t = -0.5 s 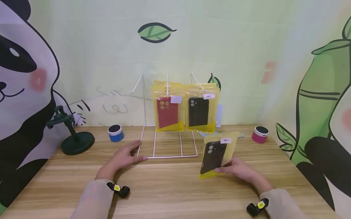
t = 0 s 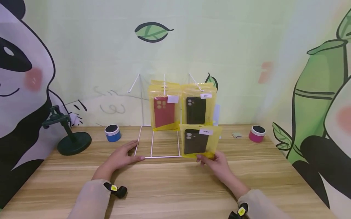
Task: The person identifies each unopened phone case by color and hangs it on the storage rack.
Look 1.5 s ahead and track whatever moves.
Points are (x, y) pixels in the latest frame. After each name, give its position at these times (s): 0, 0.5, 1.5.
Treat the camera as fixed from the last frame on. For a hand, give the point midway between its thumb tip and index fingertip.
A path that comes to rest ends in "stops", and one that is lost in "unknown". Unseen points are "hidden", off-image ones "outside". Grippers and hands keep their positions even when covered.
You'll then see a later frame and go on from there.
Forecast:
black phone case in yellow packaging: (199, 141) (198, 118) (198, 116)
right hand: (195, 150) (191, 137) (195, 135)

